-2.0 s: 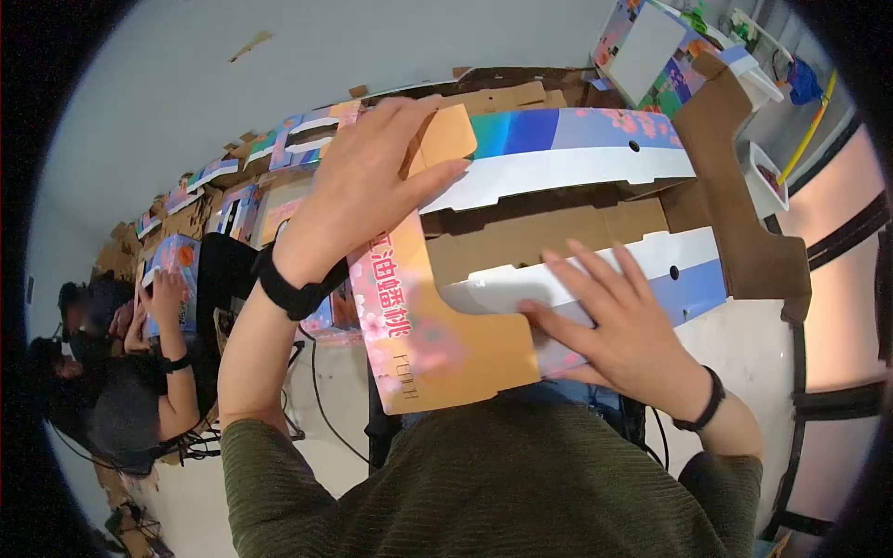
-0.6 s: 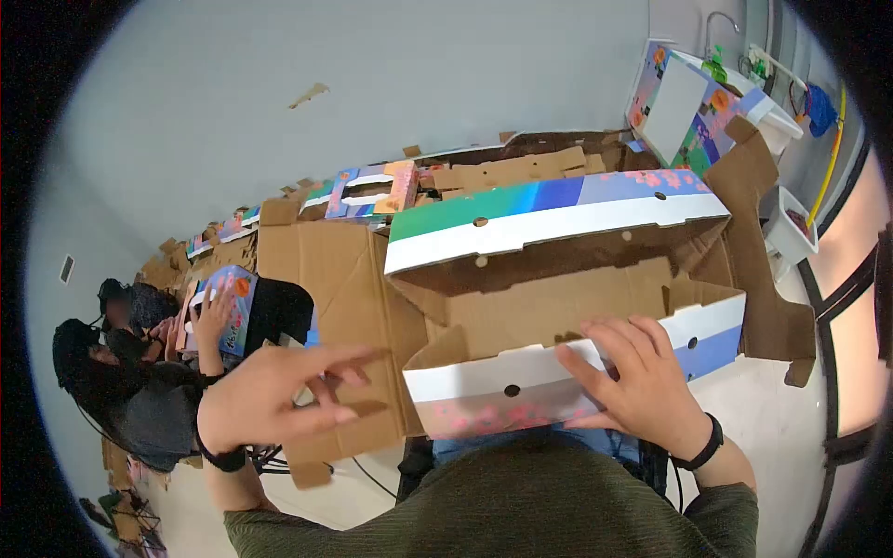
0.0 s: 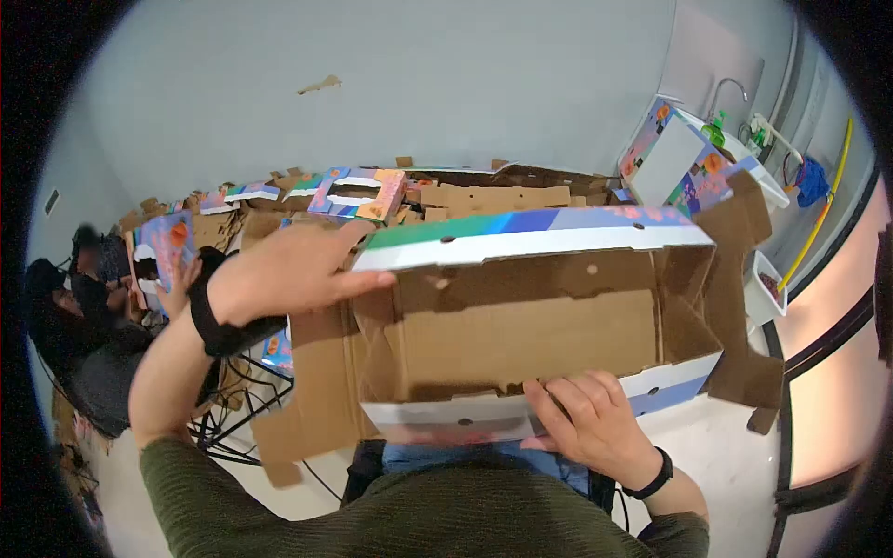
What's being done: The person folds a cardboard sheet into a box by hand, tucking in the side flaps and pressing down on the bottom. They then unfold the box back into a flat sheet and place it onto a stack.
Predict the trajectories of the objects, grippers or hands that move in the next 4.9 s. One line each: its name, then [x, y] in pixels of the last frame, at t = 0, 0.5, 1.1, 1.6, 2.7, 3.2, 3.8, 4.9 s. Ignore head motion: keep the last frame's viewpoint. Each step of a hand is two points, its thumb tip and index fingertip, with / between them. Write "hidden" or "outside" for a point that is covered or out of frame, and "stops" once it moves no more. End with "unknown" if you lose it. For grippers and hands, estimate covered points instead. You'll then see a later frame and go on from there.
peach-print cardboard box: [530, 328] [529, 279] [552, 276] [519, 300] [511, 229] [507, 221] [513, 182] [504, 230]
left hand: [381, 276]/[365, 237] [391, 114]/[398, 89] [424, 242]/[437, 211] [375, 238]/[390, 200] [422, 213]/[405, 207] [443, 209]/[440, 202] [413, 90]/[414, 74] [451, 291]/[450, 291]
right hand: [538, 432]/[525, 386] [547, 417]/[524, 371] [549, 424]/[527, 351] [597, 411]/[611, 332] [624, 234]/[626, 223] [589, 224]/[592, 209] [658, 136]/[663, 127] [580, 291]/[572, 283]

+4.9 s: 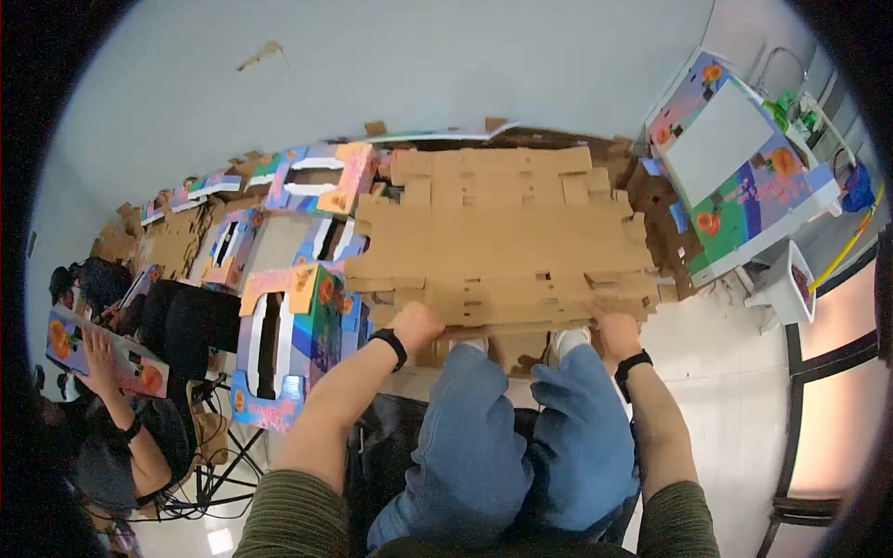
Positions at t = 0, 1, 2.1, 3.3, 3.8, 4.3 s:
peach-print cardboard box: [500, 244] [528, 258] [585, 529] stops
peach-print cardboard box: [282, 346] [282, 346] [290, 346] [268, 287] [471, 359] [501, 387]
left hand: [431, 331]/[430, 330] [421, 331]/[423, 317] [268, 335]/[255, 324] [231, 423]/[243, 404] [236, 511]/[259, 484] outside
right hand: [598, 322]/[589, 308] [617, 328]/[612, 315] [617, 374]/[606, 347] [678, 432]/[681, 404] outside outside

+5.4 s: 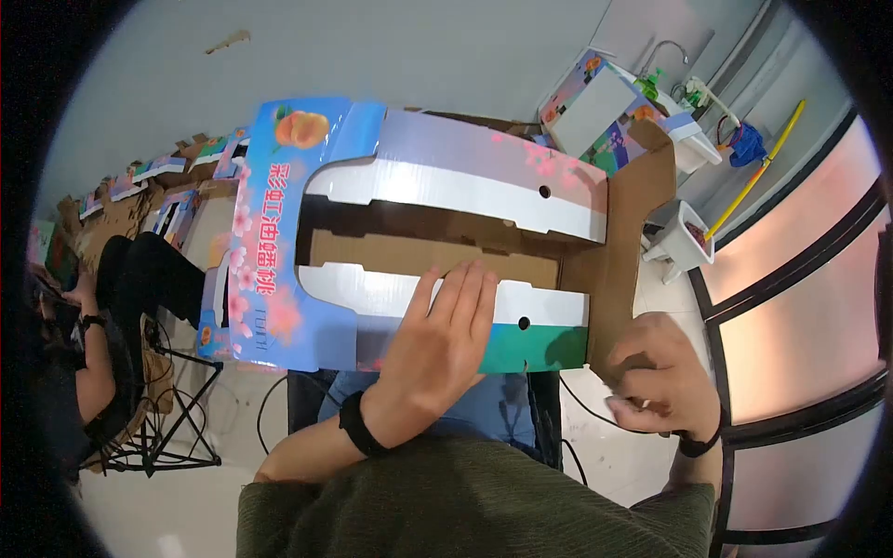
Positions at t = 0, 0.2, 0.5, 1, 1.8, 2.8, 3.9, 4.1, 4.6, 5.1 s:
peach-print cardboard box: [433, 240] [436, 240] [434, 239] [430, 243] [428, 254] [425, 252] [416, 249] [421, 260] [419, 273] [408, 264]
left hand: [481, 366]/[486, 276] [502, 352]/[491, 264] [508, 351]/[494, 265] [494, 338]/[486, 284] [371, 380]/[372, 334] [336, 218]/[354, 134] [149, 180]/[161, 159] [137, 196]/[153, 187] [167, 201]/[181, 202] [171, 248]/[181, 249]
right hand: [608, 402]/[638, 392] [680, 336]/[688, 320] [663, 308]/[671, 287] [508, 339]/[477, 265] [428, 377]/[393, 317] [443, 383]/[393, 324] [453, 392]/[443, 299] [484, 395]/[493, 324] [584, 434]/[567, 414] [582, 425]/[552, 408]

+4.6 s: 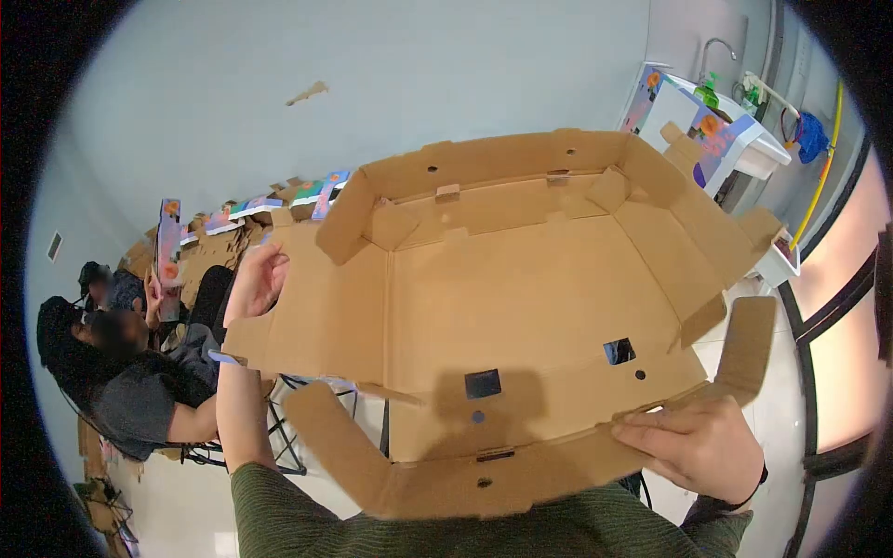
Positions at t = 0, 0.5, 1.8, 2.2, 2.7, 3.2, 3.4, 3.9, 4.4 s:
peach-print cardboard box: [509, 307] [495, 298] [500, 174] [506, 210] [503, 216] [523, 221] [519, 222] [500, 221] [491, 220]
left hand: [275, 243]/[288, 244] [280, 283]/[290, 284] [373, 214]/[368, 201] [450, 262]/[454, 247] [422, 278]/[420, 278] [442, 304]/[444, 283] [441, 302]/[445, 283] [441, 282]/[443, 262] [313, 356]/[320, 369]
right hand: [643, 452]/[626, 432] [643, 444]/[617, 427] [562, 216]/[546, 202] [547, 268]/[542, 261] [563, 275]/[560, 266] [604, 292]/[595, 270] [602, 291]/[597, 273] [605, 294]/[601, 269] [623, 290]/[622, 257]

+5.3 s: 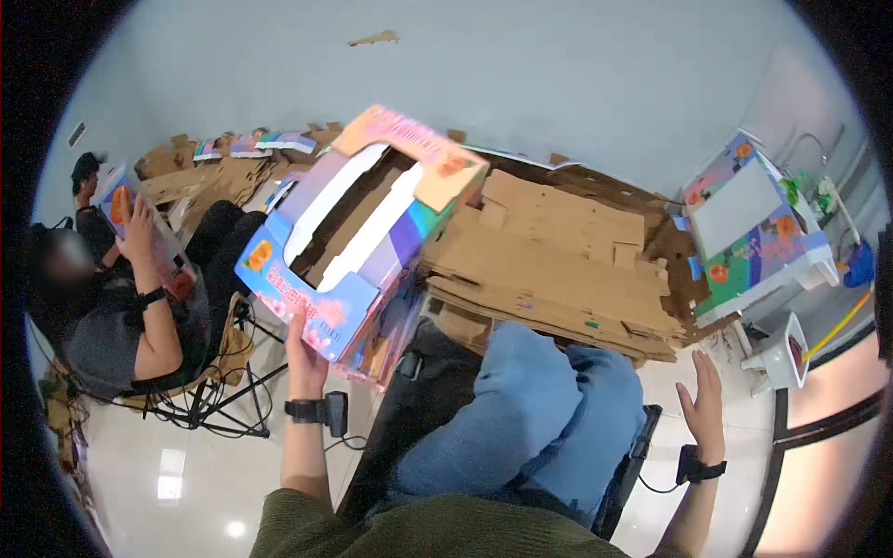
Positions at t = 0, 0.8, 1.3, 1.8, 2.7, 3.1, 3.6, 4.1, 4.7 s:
peach-print cardboard box: [360, 230] [564, 349] [561, 364] [567, 366] [572, 366] [578, 374] [572, 344] [571, 354] [571, 356]
left hand: [297, 311]/[312, 301] [374, 417]/[311, 337] [589, 509]/[633, 446] [585, 503]/[634, 446] [581, 502]/[623, 443] [589, 498]/[623, 437] [598, 504]/[631, 441] [601, 512]/[637, 450] [468, 515]/[535, 471]
right hand: [682, 389]/[697, 353] [704, 462]/[710, 417] [677, 486]/[726, 448] [615, 526]/[635, 519] [715, 377]/[749, 317] [833, 347]/[832, 326] [807, 365]/[789, 357] [581, 532]/[642, 459] [556, 502]/[570, 456]

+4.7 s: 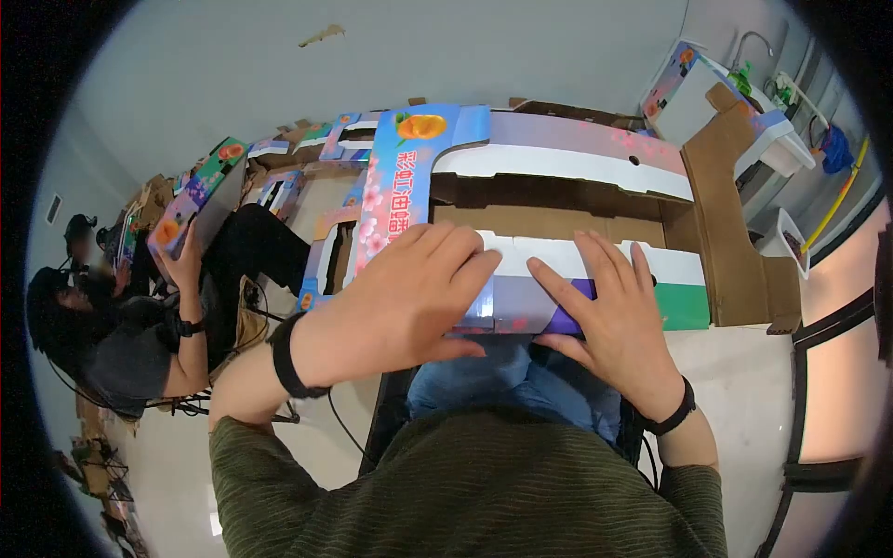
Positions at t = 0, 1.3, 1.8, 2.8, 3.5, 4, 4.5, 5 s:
peach-print cardboard box: [537, 223] [560, 213] [558, 219] [541, 234] [528, 238] [525, 246] [549, 233] [541, 114]
left hand: [459, 346]/[497, 262] [470, 152]/[480, 86] [424, 110]/[464, 53] [280, 137]/[291, 127] [374, 182]/[397, 161] [360, 178]/[373, 165] [335, 88]/[377, 93] [376, 25]/[390, 13]
right hand: [549, 338]/[535, 264] [559, 350]/[536, 278] [555, 349]/[537, 277] [687, 347]/[704, 338] [675, 373]/[659, 364] [664, 406]/[647, 390] [694, 347]/[679, 331] [694, 73]/[674, 45]

